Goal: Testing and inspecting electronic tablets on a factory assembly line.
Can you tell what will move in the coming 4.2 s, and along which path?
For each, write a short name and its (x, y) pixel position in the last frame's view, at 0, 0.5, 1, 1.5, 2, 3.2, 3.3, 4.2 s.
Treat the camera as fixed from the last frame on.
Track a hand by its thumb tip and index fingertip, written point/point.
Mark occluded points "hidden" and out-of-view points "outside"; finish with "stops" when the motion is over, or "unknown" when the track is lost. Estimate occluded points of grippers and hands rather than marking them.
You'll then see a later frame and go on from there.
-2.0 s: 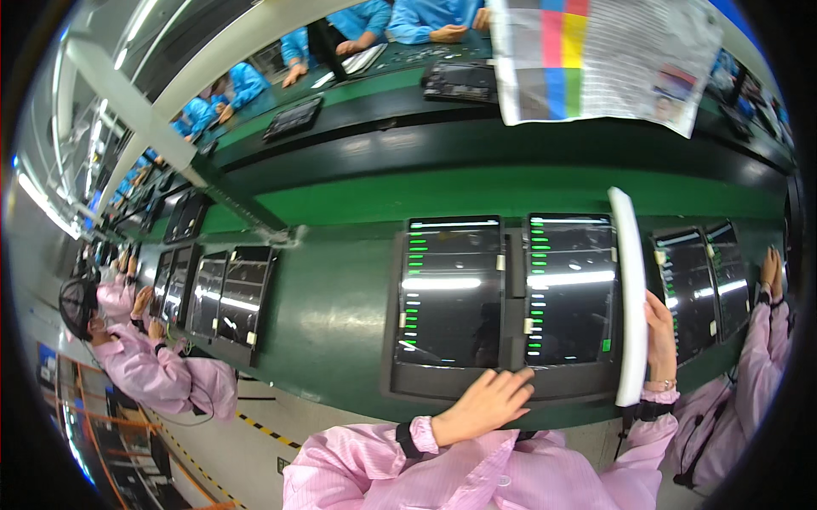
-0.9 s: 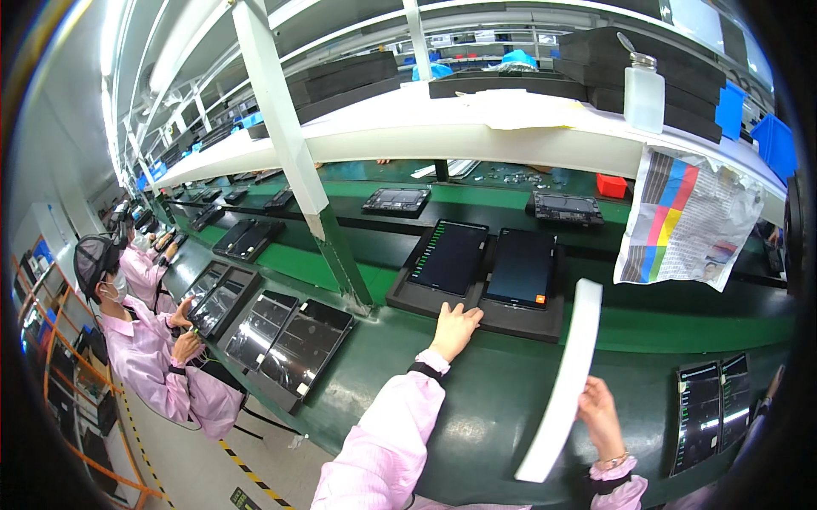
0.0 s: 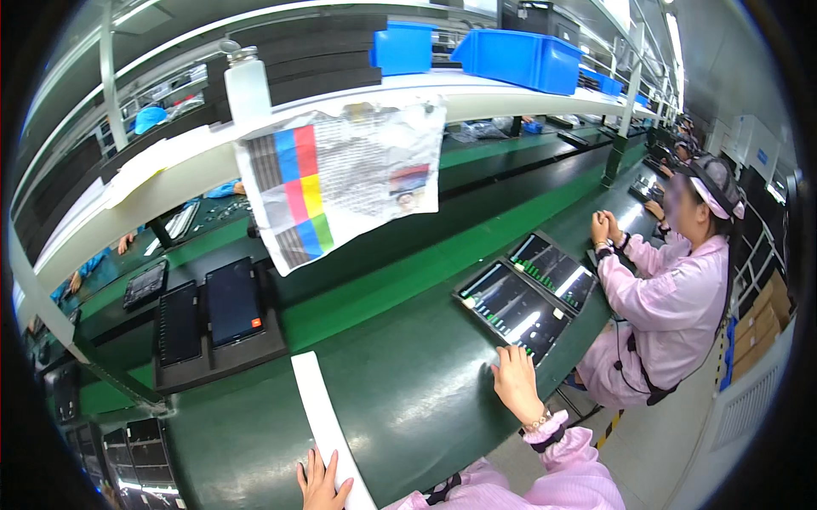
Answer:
white foam strip: (324, 431) (323, 407) (325, 421) (266, 463) (245, 446) stops
black foam tablet tray: (536, 293) (522, 291) (496, 325) (356, 431) (345, 435) (329, 493) stops
black tablet: (513, 312) (502, 316) (465, 351) (320, 450) (305, 452) (298, 448) (295, 445) (317, 416)
black tablet: (554, 270) (541, 272) (516, 298) (413, 406) stops
left hand: (350, 488)/(334, 460) (367, 476)/(327, 449) (367, 482)/(330, 457) (300, 502)/(283, 480) (284, 474)/(272, 457) (275, 464)/(278, 451) (266, 469)/(269, 454) (273, 446)/(283, 433)
right hand: (497, 372)/(503, 357) (561, 259)/(569, 257) (540, 270)/(552, 282) (460, 377)/(460, 374) (455, 399)/(456, 377) (375, 471)/(363, 442) (376, 460)/(363, 428) (398, 397)/(363, 405)

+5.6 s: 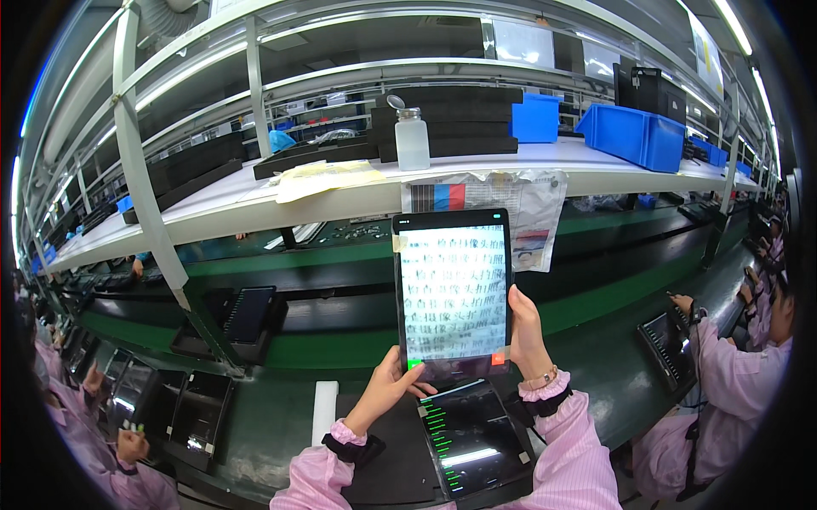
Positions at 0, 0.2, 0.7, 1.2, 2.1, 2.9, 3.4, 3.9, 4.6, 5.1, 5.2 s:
white foam strip: (324, 418) (324, 418) (324, 418) (324, 418) (324, 418) (324, 418) (324, 418) (324, 418) (302, 442) (408, 414) (409, 417)
black tablet: (453, 296) (458, 300) (461, 341) (475, 346) (467, 351) (469, 353) (453, 372) (393, 418) (371, 434) stops
left hand: (419, 368)/(418, 353) (419, 366)/(415, 355) (414, 341)/(417, 335) (425, 425)/(420, 409) (422, 450)/(421, 430) (421, 450)/(421, 433) (404, 439)/(397, 424) (338, 407)/(346, 401) outside/(314, 483) (432, 479)/(432, 453) (435, 483)/(434, 457)
right hand: (517, 290)/(494, 287) (520, 300)/(499, 295) (531, 340)/(508, 329) (547, 354)/(524, 339) (547, 356)/(520, 341) (551, 358)/(525, 344) (528, 377)/(516, 349) (449, 414)/(436, 399) (419, 416)/(422, 400) (476, 444)/(469, 432) (468, 448)/(461, 436)

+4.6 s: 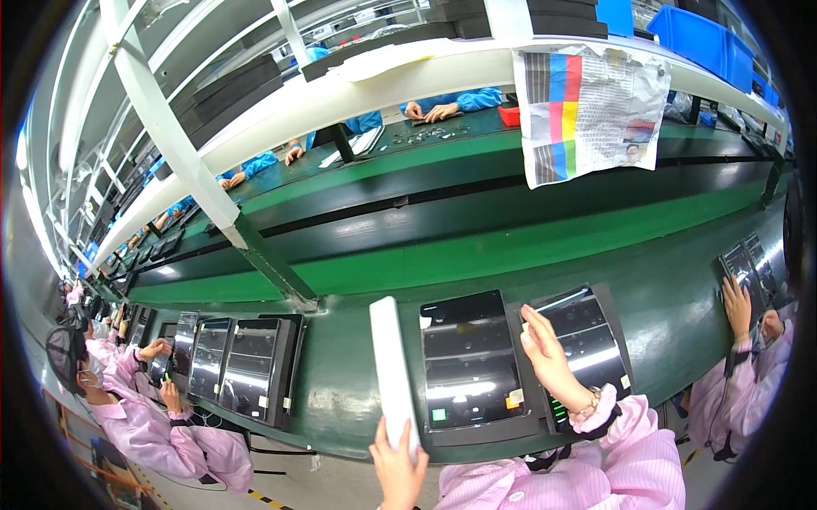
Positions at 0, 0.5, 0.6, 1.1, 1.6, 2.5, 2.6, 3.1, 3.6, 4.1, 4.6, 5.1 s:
white foam strip: (393, 380) (515, 334) (516, 338) (514, 332) (516, 330) (452, 362) (443, 366) (400, 383) (390, 384) stops
left hand: (422, 459)/(409, 427) (537, 410)/(540, 379) (540, 415)/(541, 384) (448, 447)/(434, 429) (448, 443)/(441, 429) (439, 432)/(436, 415) (435, 431)/(431, 414) (436, 435)/(417, 415) (398, 431)/(375, 407) (459, 433)/(407, 396) (463, 444)/(412, 391) (460, 441)/(410, 393)
right hand: (527, 336)/(527, 316) (586, 368)/(579, 353) (578, 373)/(571, 358) (513, 410)/(512, 379) (520, 397)/(515, 368) unknown

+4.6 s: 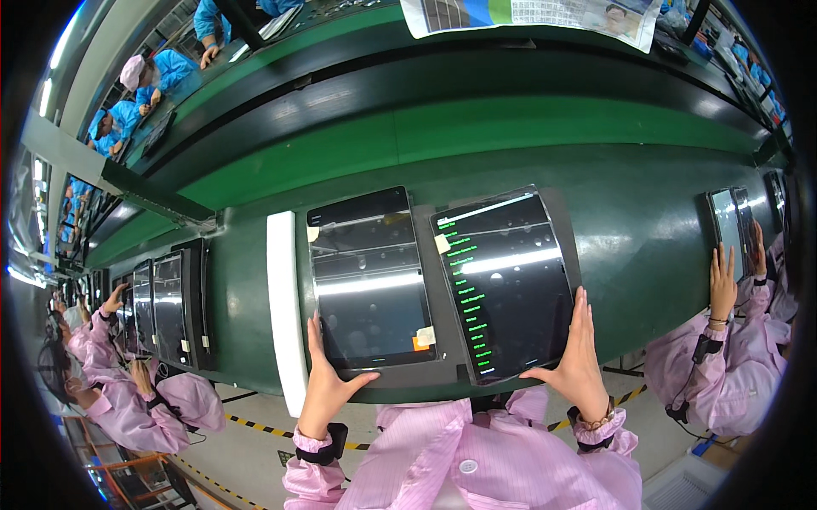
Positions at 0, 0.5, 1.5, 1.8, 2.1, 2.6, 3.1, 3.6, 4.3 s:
white foam strip: (285, 314) (285, 314) (285, 314) (285, 314) (285, 314) (285, 314) (302, 349) (321, 322) (329, 311)
black foam tablet tray: (439, 291) (437, 290) (432, 276) (403, 195) (360, 122) (331, 104) (166, 169) stops
black tablet: (370, 278) (370, 278) (364, 271) (342, 197) (314, 124) (290, 104) (138, 176) stops
black tablet: (508, 283) (508, 283) (500, 268) (464, 180) (411, 106) (375, 98) (193, 148) stops
left hand: (376, 380)/(307, 321) (373, 376)/(306, 324) (381, 384)/(318, 322) (363, 300)/(306, 236) (321, 201)/(269, 156) (304, 300)/(278, 254) (340, 318)/(318, 281) (360, 296)/(345, 255) (364, 278)/(351, 237)
right hand: (525, 380)/(585, 301) (524, 378)/(586, 306) (539, 364)/(590, 291) (532, 269)/(558, 189) (456, 171)/(479, 103) (398, 146)/(414, 113) unknown

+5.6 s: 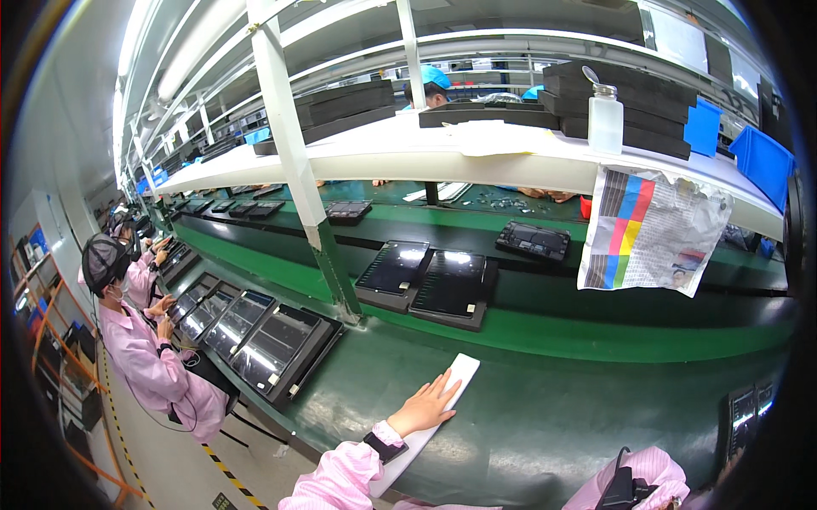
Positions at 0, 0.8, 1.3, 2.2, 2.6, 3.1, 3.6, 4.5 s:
white foam strip: (428, 423) (438, 416) (473, 374) (469, 417) (447, 412) (441, 403) (448, 392) (473, 387)
black foam tablet tray: hidden hidden hidden (577, 440) (514, 431) (523, 434) (533, 432) (537, 424)
black tablet: (742, 423) (742, 423) (742, 423) (533, 433) (465, 419) (472, 425) (480, 428) (478, 429)
black tablet: hidden hidden hidden (618, 448) (558, 441) (568, 445) (575, 443) (579, 439)
left hand: (455, 413)/(461, 381) (452, 407)/(452, 373) (441, 396)/(441, 360) (420, 451)/(433, 426) (391, 452)/(410, 411) (392, 450)/(412, 413) (421, 423)/(429, 398) (413, 419)/(421, 397)
right hand: (714, 425)/(704, 431) (720, 461)/(709, 465) (583, 507)/(593, 494) (656, 434)/(646, 452) (597, 445)/(600, 433) (592, 448)/(619, 425) (596, 455)/(626, 423) (578, 447)/(600, 404)

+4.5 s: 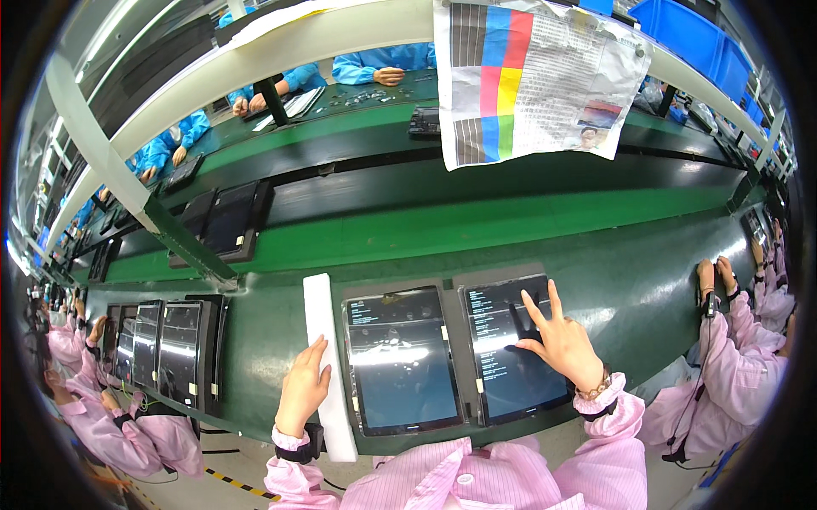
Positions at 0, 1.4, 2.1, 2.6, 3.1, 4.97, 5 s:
black tablet: (401, 360) (401, 360) (399, 360) (384, 368) (385, 373) (497, 167) (497, 168)
left hand: (329, 373)/(324, 346) (334, 371)/(330, 340) (343, 390)/(339, 362) (308, 378)/(322, 366) (317, 390)/(337, 380) (457, 277)/(453, 233) (457, 277)/(453, 233)
right hand: (522, 350)/(529, 298) (537, 337)/(552, 288) (464, 406)/(480, 351) (431, 417)/(446, 367) (465, 367)/(476, 309) (588, 154)/(556, 148) (587, 154)/(556, 149)

